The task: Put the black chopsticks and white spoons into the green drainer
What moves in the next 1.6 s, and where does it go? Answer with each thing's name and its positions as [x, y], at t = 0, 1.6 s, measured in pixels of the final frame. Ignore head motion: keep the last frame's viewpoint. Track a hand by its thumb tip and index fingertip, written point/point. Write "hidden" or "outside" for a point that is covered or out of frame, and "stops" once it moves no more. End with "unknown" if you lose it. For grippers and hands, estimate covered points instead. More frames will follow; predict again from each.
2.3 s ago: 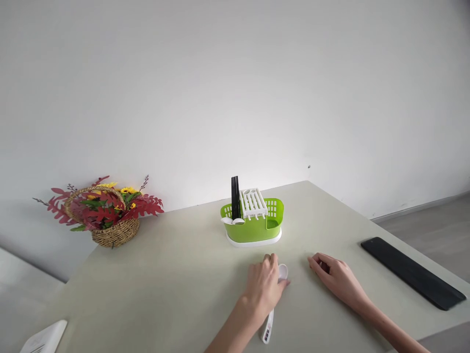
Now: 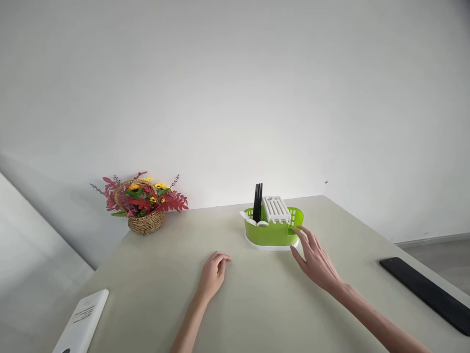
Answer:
green drainer basket: [273, 228] [308, 214]
right hand: [294, 249]/[293, 231] [313, 231]/[330, 218]

